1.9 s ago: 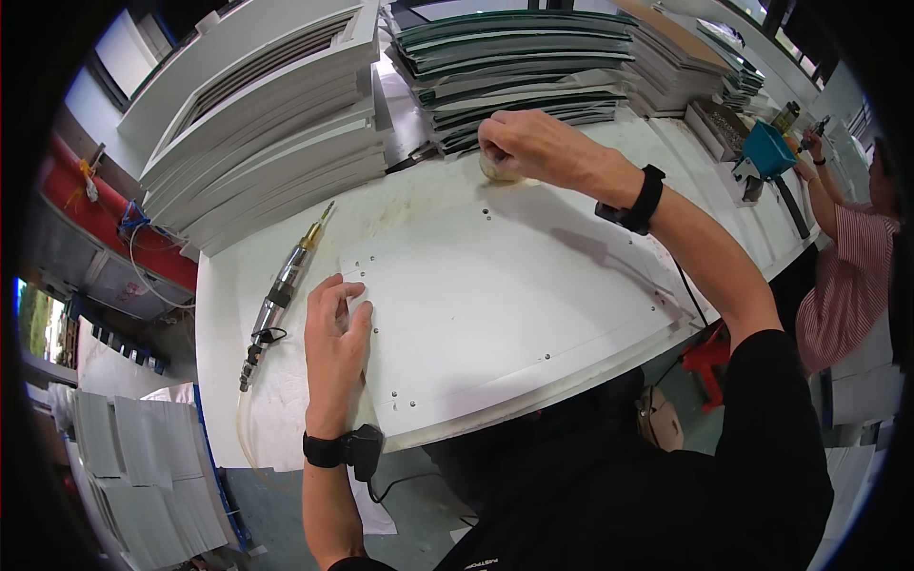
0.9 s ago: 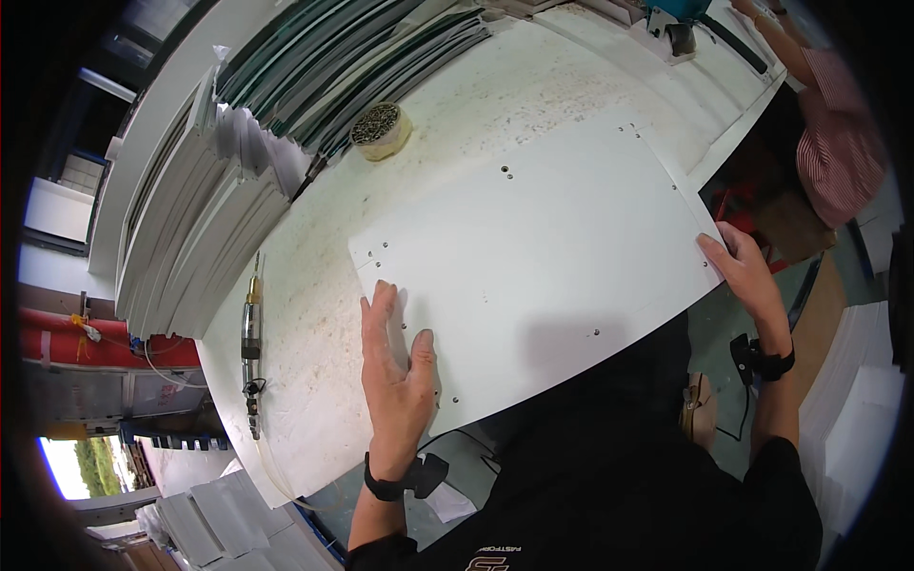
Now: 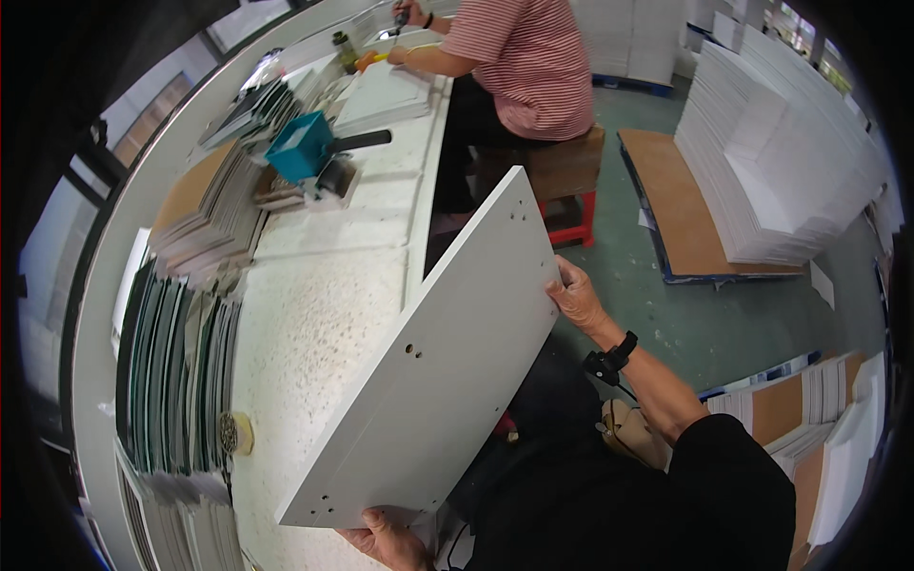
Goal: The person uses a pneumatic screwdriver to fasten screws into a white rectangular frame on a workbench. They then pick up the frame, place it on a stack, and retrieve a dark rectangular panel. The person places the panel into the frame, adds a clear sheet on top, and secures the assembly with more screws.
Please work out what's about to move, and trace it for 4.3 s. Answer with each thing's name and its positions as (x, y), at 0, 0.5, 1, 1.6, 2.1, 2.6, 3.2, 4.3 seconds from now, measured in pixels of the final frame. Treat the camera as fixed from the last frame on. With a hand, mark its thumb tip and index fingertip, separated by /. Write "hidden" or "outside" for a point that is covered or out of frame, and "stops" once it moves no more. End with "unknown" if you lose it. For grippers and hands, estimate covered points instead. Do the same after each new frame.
white framed mirror with screwed backing: (436, 371) (539, 302) (587, 278) (728, 224) (756, 218) (754, 202) (749, 201) (758, 198)
left hand: (361, 508)/(332, 492) (420, 344)/(409, 331) (529, 249)/(539, 263) (692, 200)/(691, 206) (736, 194)/(734, 200) (733, 186)/(728, 192) (727, 188)/(718, 187) (883, 347)/(883, 346)
right hand: (546, 282)/(534, 270) (626, 290)/(621, 279) (641, 310)/(640, 299) (768, 312)/(754, 313) (783, 283)/(769, 287) (781, 248)/(768, 253) (769, 243)/(764, 255) (865, 394)/(870, 404)

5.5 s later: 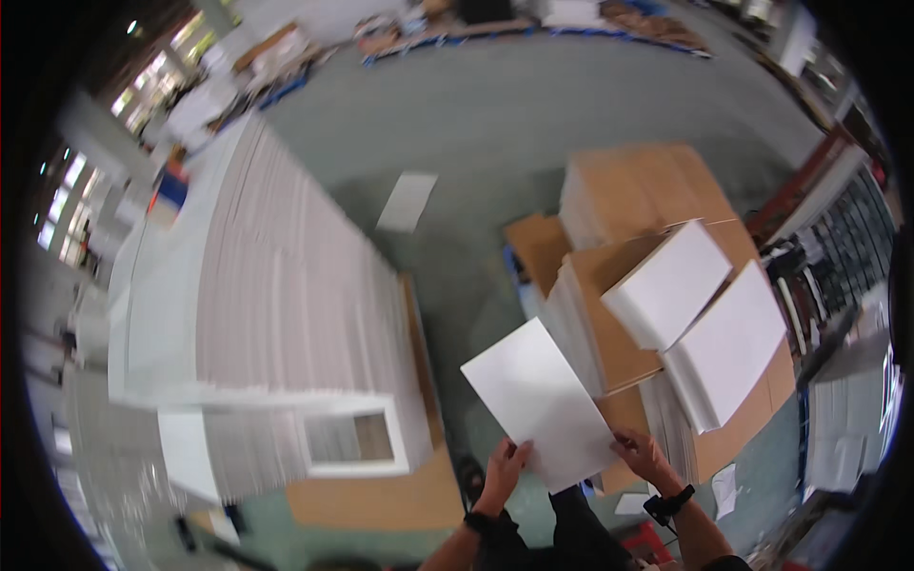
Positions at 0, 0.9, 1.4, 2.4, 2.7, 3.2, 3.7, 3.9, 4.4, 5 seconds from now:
small white foam sheet: (540, 404) (363, 436) (353, 436) (357, 432) (357, 432) (357, 432) (357, 432) (357, 432) (357, 432) hidden
large white foam sheet: (731, 340) (731, 340) (731, 340) (731, 340) (733, 354) (732, 353) (752, 348) (754, 357) (483, 455) (359, 437)
left hand: (527, 444)/(525, 446) (370, 451)/(371, 460) (383, 442)/(358, 429) (545, 444)/(545, 421) (693, 352)/(693, 330) (696, 361)/(703, 330) (715, 360)/(715, 341) (715, 371)/(706, 357) (481, 500)/(485, 497) (371, 466)/(380, 471)
right hand: (619, 442)/(617, 425) (545, 506)/(541, 490) (542, 506)/(539, 491) (679, 446)/(682, 435) (736, 412)/(745, 403) (742, 415)/(748, 406) (754, 425)/(768, 412) (768, 433)/(769, 423) (627, 454)/(624, 442) (472, 479)/(471, 469)

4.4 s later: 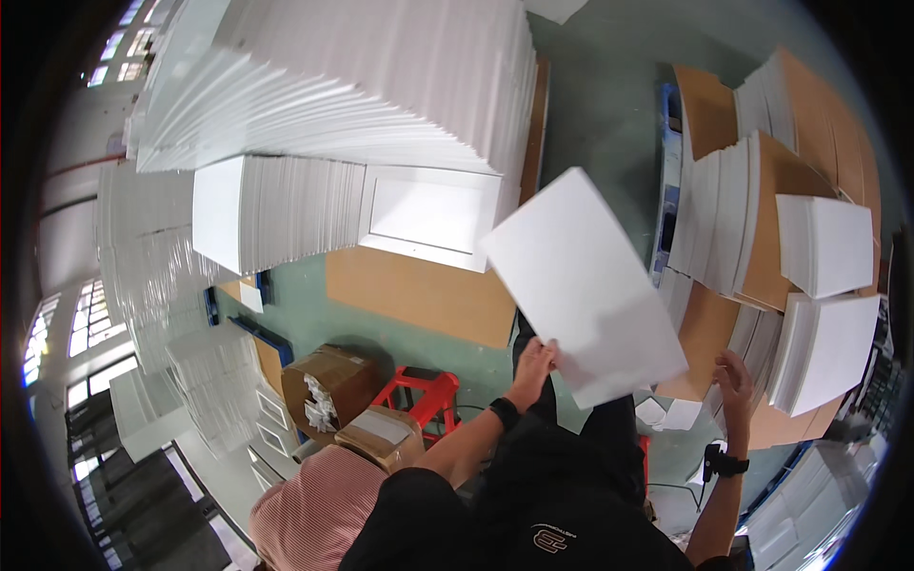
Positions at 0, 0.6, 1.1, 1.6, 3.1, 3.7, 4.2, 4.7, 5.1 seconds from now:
large white foam sheet: (583, 288) (434, 217) (439, 217) (436, 216) (430, 207) (430, 207) hidden hidden hidden
left hand: (554, 340)/(558, 338) (436, 256)/(444, 264) (419, 251)/(420, 264) (417, 252)/(428, 253) (537, 435)/(542, 433) (567, 483)/(572, 478) (638, 481)/(638, 475) (617, 503)/(617, 499) outside
right hand: (719, 372)/(721, 356) (560, 313)/(561, 299) (508, 226)/(522, 223) (480, 202)/(504, 207) (629, 303)/(628, 300) (520, 418)/(528, 409) outside outside outside

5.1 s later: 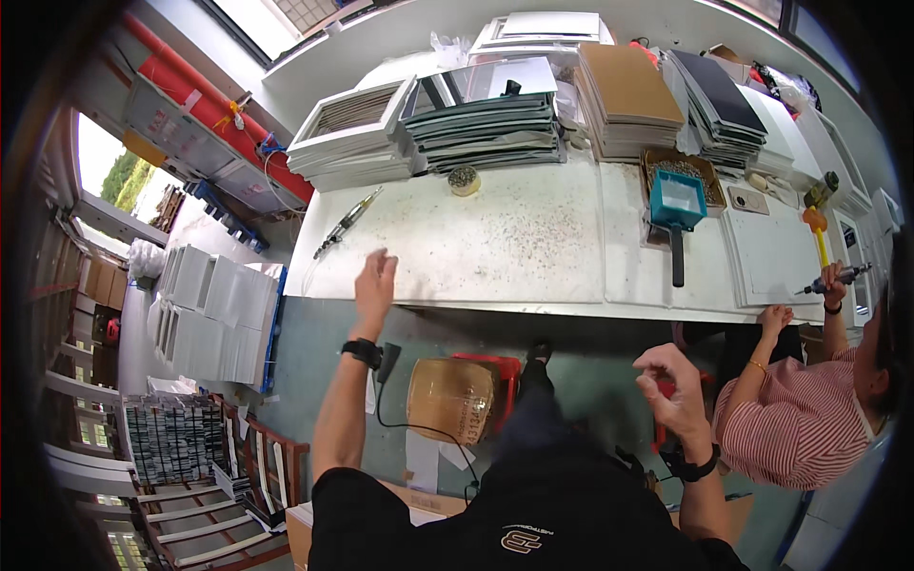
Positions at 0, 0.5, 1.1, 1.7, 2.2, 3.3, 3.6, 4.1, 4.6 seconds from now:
white rectangular frame: (354, 113) (349, 111) (337, 119) (432, 255) (450, 258) stops
dark-backed mirror panel: (480, 83) (480, 83) (480, 83) (480, 83) (480, 83) (481, 85) (484, 85) (468, 57) (447, 169)
left hand: (393, 260)/(383, 251) (363, 154)/(361, 132) (349, 161)/(354, 143) (468, 293)/(472, 287) (492, 237)/(487, 204) (493, 111)/(494, 88) (501, 111)/(496, 90) (447, 70)/(453, 59) (429, 154)/(435, 133)
right hand: (639, 380)/(643, 365) (581, 288)/(583, 285) (556, 244)/(557, 243) (574, 245)/(573, 250) (572, 167)/(573, 170) (558, 82)/(566, 92) (560, 86)/(566, 99) (539, 45)/(542, 62) (520, 165)/(519, 177)

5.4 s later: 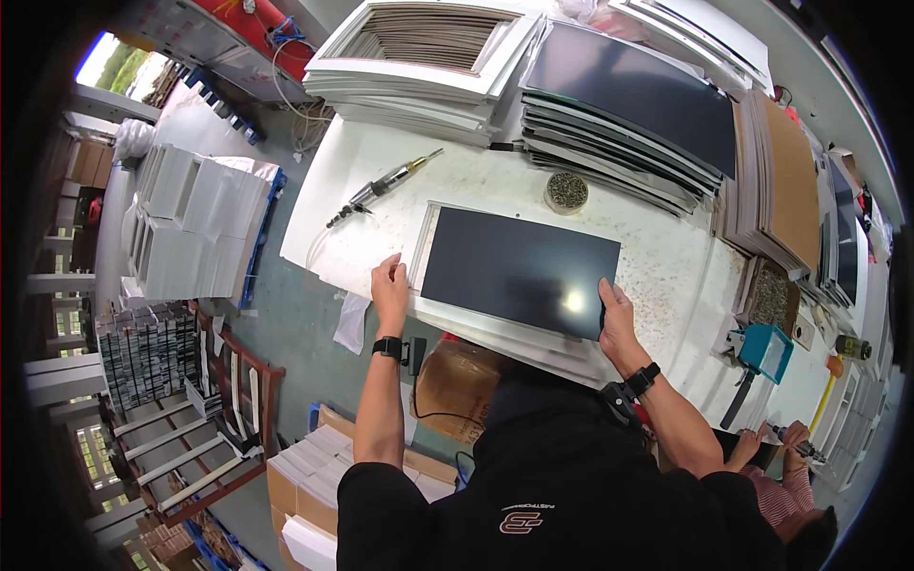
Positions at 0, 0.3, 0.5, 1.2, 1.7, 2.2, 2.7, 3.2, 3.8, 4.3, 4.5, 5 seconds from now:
dark-backed mirror panel: (517, 270) (505, 267) (505, 269) (537, 283) (535, 284) (532, 273) stops
teal glue roller with black handle: (765, 351) (765, 351) (765, 351) (765, 351) (765, 351) (765, 351) (765, 351) (757, 346) (705, 306) (667, 284) (657, 281) (637, 274)
left hand: (401, 267)/(396, 255) (402, 268)/(398, 256) (400, 269)/(397, 257) (430, 281)/(423, 260) (583, 298)/(594, 265) (580, 282)/(592, 250) (617, 313)/(629, 276) (709, 352)/(729, 317) (676, 370)/(684, 349) (455, 295)/(445, 275) (437, 275)/(422, 257) (440, 273)/(425, 255)
right hand: (601, 281)/(597, 280) (585, 278)/(588, 283) (583, 280)/(587, 284) (608, 305)/(624, 330) (609, 311)/(612, 324) (612, 296)/(612, 306) (732, 382)/(742, 379) (729, 375)/(730, 383) (714, 345)/(724, 337) (687, 317)/(691, 307) (678, 310)/(682, 301) (661, 299)/(666, 289)

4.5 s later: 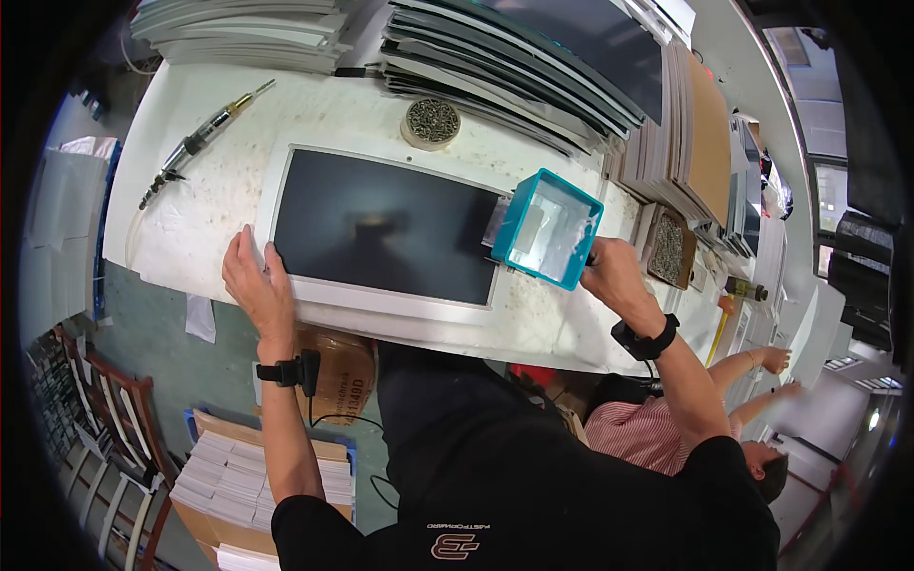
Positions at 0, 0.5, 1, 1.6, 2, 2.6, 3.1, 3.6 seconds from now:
teal glue roller with black handle: (547, 230) (522, 222) (379, 181) (434, 130) (527, 261) (348, 227) (324, 129) (450, 196)
left hand: (269, 247)/(248, 226) (273, 242)/(253, 222) (279, 241)/(257, 221) (276, 236)/(256, 218) (273, 231)/(254, 215) (249, 246)/(237, 218) (271, 237)/(249, 217) (269, 239)/(253, 218)
right hand: (575, 263)/(579, 253) (554, 252)/(560, 239) (437, 211)/(446, 194) (475, 189)/(486, 175) (552, 298)/(564, 289) (407, 259)/(413, 240) (364, 178)/(382, 160) (484, 236)/(497, 226)

